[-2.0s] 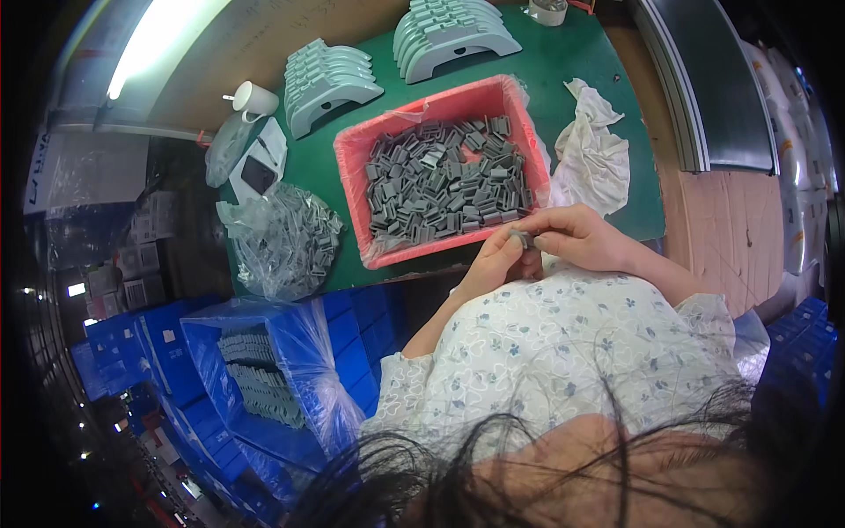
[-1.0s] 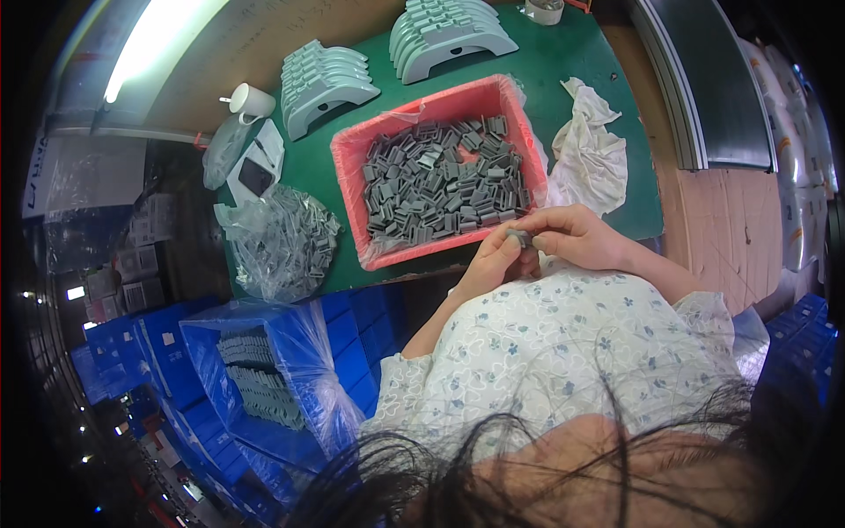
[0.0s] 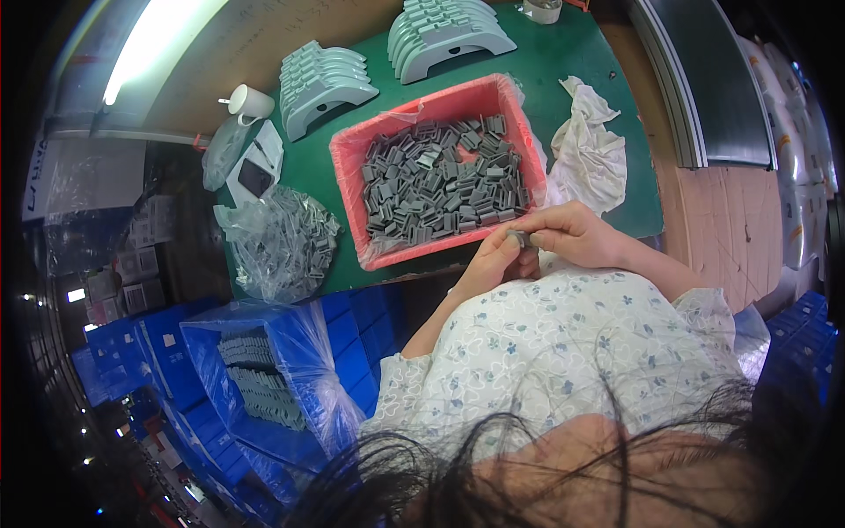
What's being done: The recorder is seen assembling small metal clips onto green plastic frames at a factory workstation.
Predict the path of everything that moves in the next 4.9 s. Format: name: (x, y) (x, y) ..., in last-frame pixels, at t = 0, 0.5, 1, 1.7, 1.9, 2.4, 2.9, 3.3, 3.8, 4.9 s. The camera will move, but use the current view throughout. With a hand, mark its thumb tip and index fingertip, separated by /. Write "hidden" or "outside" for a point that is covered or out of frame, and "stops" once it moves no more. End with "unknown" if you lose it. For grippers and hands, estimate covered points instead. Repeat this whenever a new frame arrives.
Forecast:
small gray clip: hidden hidden hidden hidden hidden hidden (464, 176) (502, 188) (505, 204) (513, 226)
thin dark trimming knife: hidden (525, 221) (526, 203) (580, 223) (575, 222) (579, 224) (550, 195) (533, 203) (525, 183) (532, 211)
left hand: (513, 234)/(534, 230) (513, 240)/(529, 240) (509, 233)/(529, 236) (292, 214)/(297, 209) (234, 250)/(235, 248) (409, 169)/(402, 163) (447, 174)/(454, 170) (503, 195)/(498, 171) (520, 212)/(506, 203) (516, 233)/(520, 210)
right hand: (535, 237)/(517, 230) (532, 225)/(521, 223) (525, 224)/(524, 224) (559, 168)/(554, 174) (552, 177)/(548, 185) (558, 179)/(549, 184) (522, 180)/(518, 175) (509, 180)/(506, 186) (513, 198)/(517, 201) (542, 212)/(536, 220)

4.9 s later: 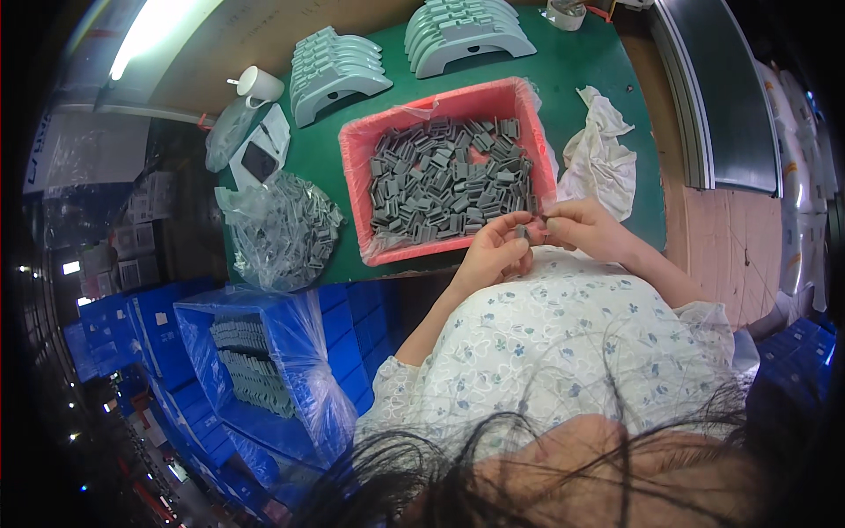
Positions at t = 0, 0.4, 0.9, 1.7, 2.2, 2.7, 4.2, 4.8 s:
small gray clip: (522, 234) (524, 237) (526, 239) (526, 245) (529, 251) (529, 252) (530, 253) (490, 222)
left hand: (525, 241)/(530, 218) (527, 245)/(533, 225) (528, 243)/(537, 225) (534, 251)/(538, 233) (535, 261)/(545, 238) (536, 263)/(545, 241) (540, 262)/(547, 238) (502, 238)/(498, 222)
right hand: (553, 223)/(545, 229) (550, 242)/(528, 224) (551, 245)/(529, 227) (548, 251)/(528, 236) (552, 257)/(529, 242) (552, 258)/(529, 244) (544, 251)/(530, 241) (541, 206)/(532, 194)

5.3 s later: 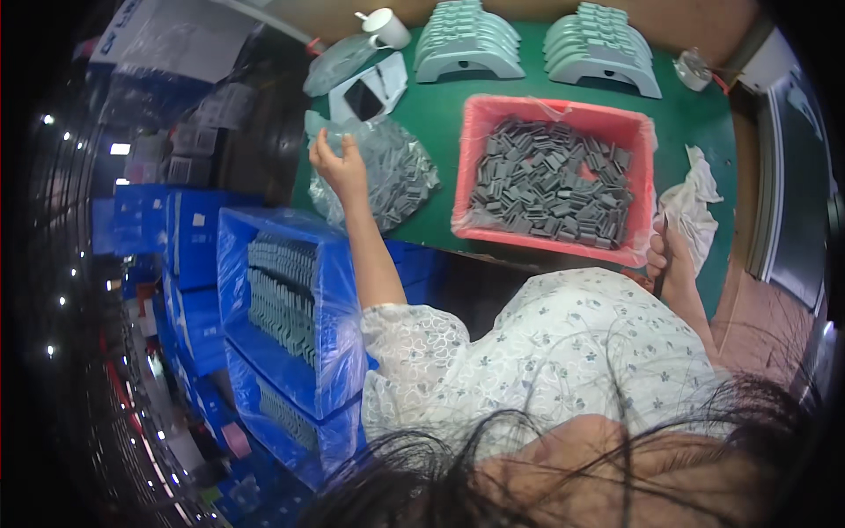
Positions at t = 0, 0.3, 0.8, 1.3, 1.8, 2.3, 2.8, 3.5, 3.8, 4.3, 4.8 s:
small gray clip: hidden hidden hidden (617, 226) (626, 229) (622, 243) (623, 251) (614, 259) (608, 263) (614, 265) (615, 272)
thin dark trimming knife: (660, 271) (661, 274) (659, 257) (644, 251) (641, 263) (641, 231) (637, 255) (631, 260) (625, 259) hidden hidden
left hand: (341, 137)/(323, 131) (533, 164)/(526, 157) (552, 168)/(548, 162) (614, 234)/(615, 221) (627, 251)/(632, 220) (625, 258)/(630, 232) (626, 265)/(629, 244) (626, 272)/(623, 255) (621, 275)/(615, 253) (620, 275)/(619, 258) (618, 279)/(625, 271)
right hand: (669, 228)/(658, 226) (671, 235)/(659, 232) (654, 249)/(648, 244) (629, 229)/(624, 228) (631, 225)/(625, 237) (631, 241)/(625, 244) (641, 266)/(631, 249) (634, 270)/(621, 251) (631, 271)/(618, 253) (630, 273)/(620, 255) (633, 285)/(620, 265)

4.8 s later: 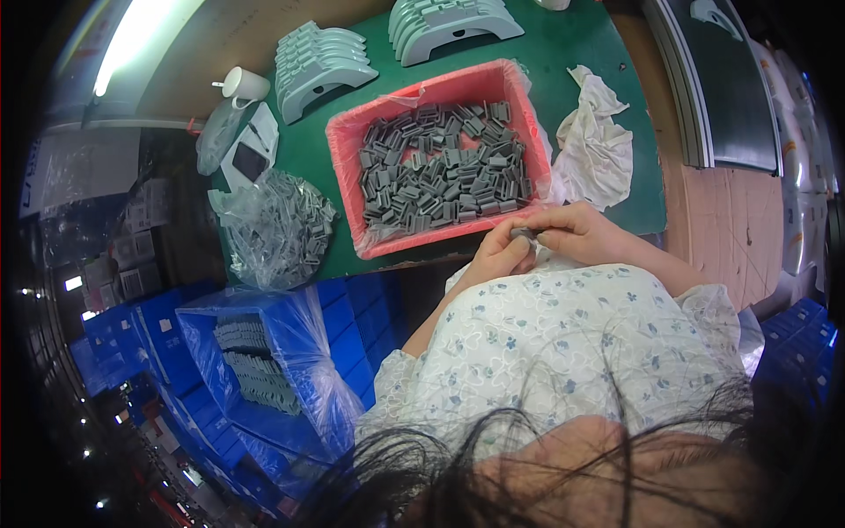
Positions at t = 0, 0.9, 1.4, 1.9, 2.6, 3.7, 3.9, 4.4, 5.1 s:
small gray clip: (522, 234) (531, 236) (535, 240) (535, 240) (534, 237) (526, 232) (528, 234) (528, 234) (254, 200)
thin dark trimming knife: hidden (546, 230) (547, 231) (548, 232) hidden (538, 226) (536, 225) (529, 222) (522, 208)
left hand: (529, 239)/(536, 227) (531, 240)/(548, 227) (538, 248)/(551, 232) (537, 243)/(551, 234) (536, 242)/(550, 233) (523, 234)/(543, 225) (529, 237)/(549, 222) (528, 235)/(546, 222) (262, 202)/(253, 196)
right hand: (545, 240)/(523, 225) (557, 238)/(531, 226) (553, 230)/(533, 223) (561, 237)/(538, 228) (547, 229)/(529, 223) (547, 226)/(528, 221) (545, 227)/(527, 223) (543, 222)/(526, 220) (492, 159)/(487, 164)

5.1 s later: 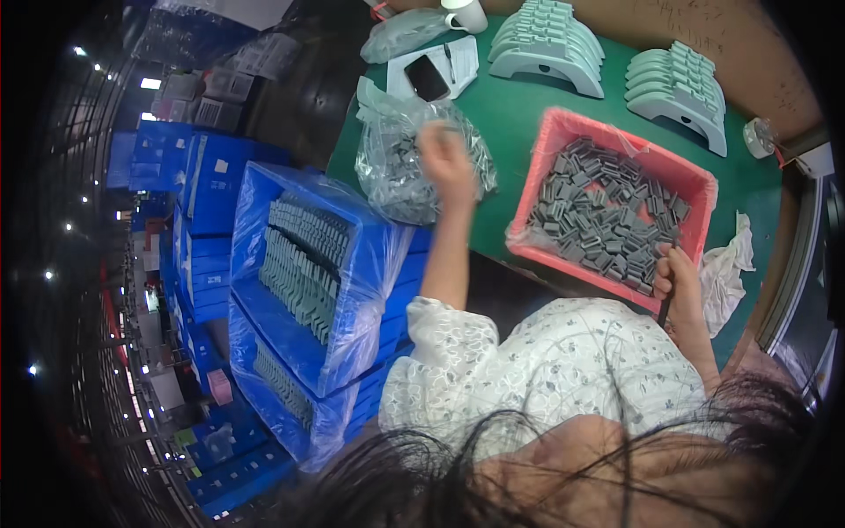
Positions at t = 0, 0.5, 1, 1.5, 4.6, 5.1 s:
thin dark trimming knife: (664, 304) (755, 286) hidden hidden hidden hidden
arched green plastic frame: hidden hidden hidden hidden (636, 159) (552, 71)
left hand: (458, 137)/(451, 126) (428, 112)/(405, 97) (694, 241)/(700, 222) (788, 277)/(783, 266) (591, 164)/(609, 150) (528, 77)/(529, 63)
right hand: (670, 253)/(661, 251) (748, 280)/(745, 279) (815, 279)/(824, 285) (778, 334)/(790, 310) unknown

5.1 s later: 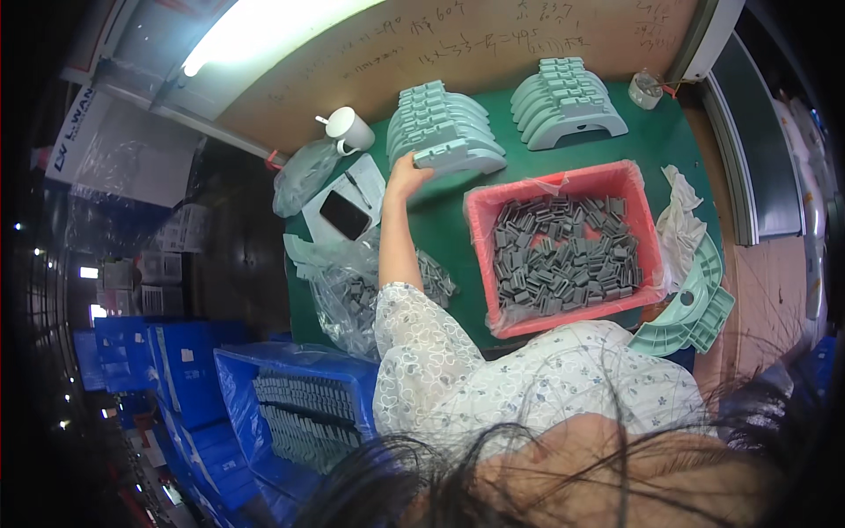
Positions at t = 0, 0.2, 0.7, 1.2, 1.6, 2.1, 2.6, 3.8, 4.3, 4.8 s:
thin dark trimming knife: hidden hidden hidden (711, 268) (716, 264) (715, 271) (707, 270) (728, 271) (742, 298) (751, 234)
arched green plastic frame: hidden hidden (681, 284) (697, 283) (718, 289) (717, 276) (716, 276) (705, 283) (699, 320) (701, 146)
left hand: (431, 170)/(426, 155) (425, 165)/(408, 149) (562, 198)/(565, 185) (665, 293)/(667, 272) (676, 295)/(676, 273) (675, 285)/(675, 266) (675, 289)/(676, 265) (671, 286)/(675, 268) (715, 285)/(708, 288) (685, 311)/(683, 310)

